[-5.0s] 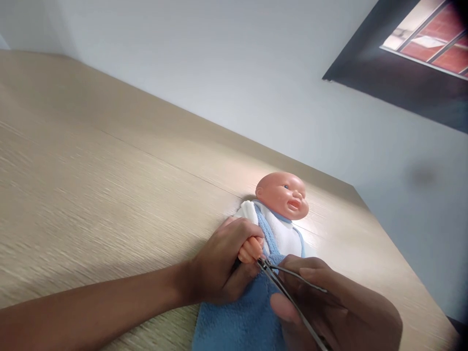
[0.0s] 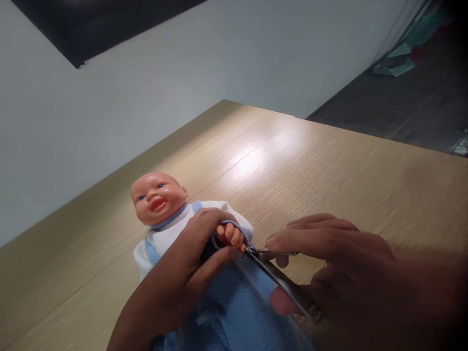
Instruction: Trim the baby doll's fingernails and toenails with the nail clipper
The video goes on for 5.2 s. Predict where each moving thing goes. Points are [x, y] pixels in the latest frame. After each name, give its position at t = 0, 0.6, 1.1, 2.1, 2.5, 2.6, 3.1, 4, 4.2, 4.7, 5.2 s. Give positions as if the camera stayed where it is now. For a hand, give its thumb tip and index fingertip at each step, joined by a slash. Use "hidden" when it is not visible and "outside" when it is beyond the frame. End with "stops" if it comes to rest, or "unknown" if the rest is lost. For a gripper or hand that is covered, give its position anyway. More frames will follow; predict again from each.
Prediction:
metal nail clipper: [282, 281] [279, 285] [280, 277] [243, 294] [249, 291] [248, 297] [243, 294] [259, 287] [258, 287] [257, 278] [239, 272]
baby doll in blue overalls: [205, 292] [204, 294] [202, 295] [193, 306] [195, 301] [194, 304] [195, 309] [196, 306] [196, 307] [195, 307] [194, 313]
left hand: [242, 245]/[239, 247] [241, 243]/[242, 246] [242, 242]/[242, 246] [239, 241]/[244, 248] [237, 240]/[246, 245] [238, 239]/[247, 242] [238, 240]/[247, 246] [237, 236]/[246, 244] [236, 236]/[243, 242] [237, 235]/[244, 244] [234, 237]/[237, 252]
right hand: [267, 291]/[264, 264] [268, 290]/[264, 262] [264, 291]/[277, 262] [233, 283]/[255, 294] [232, 278]/[250, 284] [233, 278]/[252, 285] [234, 276]/[250, 285] [241, 276]/[261, 276] [237, 279]/[257, 268] [237, 269]/[255, 254] [231, 254]/[245, 270]

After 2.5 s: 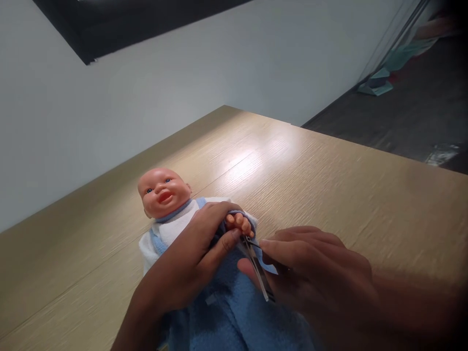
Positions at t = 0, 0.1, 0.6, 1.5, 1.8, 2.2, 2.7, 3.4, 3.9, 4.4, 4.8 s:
metal nail clipper: [258, 268] [258, 273] [254, 271] [270, 261] [268, 261] [267, 254] [251, 249] [270, 228] [262, 233] [257, 216] [223, 157]
baby doll in blue overalls: [207, 281] [207, 284] [208, 287] [209, 285] [209, 286] [208, 287] [206, 291] [205, 290] [204, 288] [204, 291] [197, 276]
left hand: [245, 227]/[253, 232] [247, 226]/[254, 230] [247, 226]/[254, 233] [246, 223]/[252, 232] [245, 223]/[250, 230] [246, 222]/[251, 232] [243, 223]/[244, 239] [247, 219]/[248, 236] [245, 220]/[244, 239] [243, 220]/[246, 237] [242, 219]/[248, 238]
right hand: [242, 259]/[260, 262] [244, 259]/[262, 262] [244, 257]/[261, 262] [252, 255]/[272, 250] [249, 257]/[268, 245] [248, 249]/[265, 234] [242, 236]/[258, 246] [252, 229]/[269, 215] [244, 235]/[259, 227] [238, 227]/[257, 217] [198, 188]/[236, 172]

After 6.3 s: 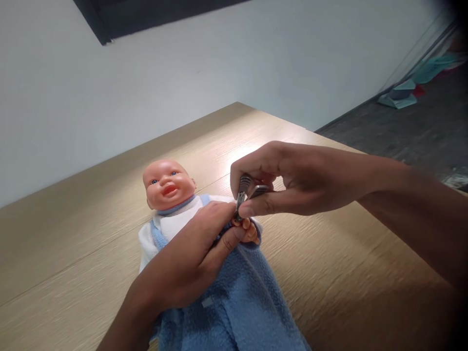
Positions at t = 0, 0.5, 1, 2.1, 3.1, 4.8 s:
metal nail clipper: [247, 198] [260, 185] hidden hidden hidden hidden
baby doll in blue overalls: [206, 269] [203, 274] [222, 340] outside hidden outside
left hand: [250, 223]/[258, 237] [253, 222]/[255, 242] [252, 287]/[262, 262] unknown
right hand: [239, 210]/[250, 208] [246, 212]/[242, 190] unknown

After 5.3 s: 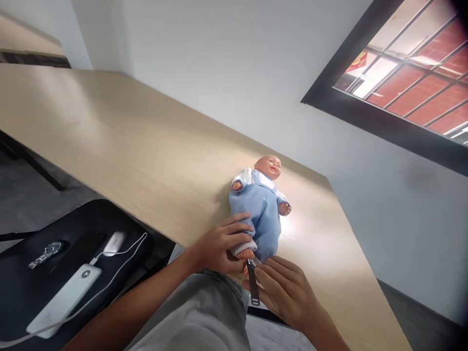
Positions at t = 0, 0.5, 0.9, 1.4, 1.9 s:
metal nail clipper: [253, 282] [253, 281] [250, 282] [247, 280] [248, 274]
right hand: [252, 279]/[252, 278] [248, 277]/[249, 277] [246, 278]/[247, 277] [243, 275]/[244, 276] [244, 274]/[244, 279]

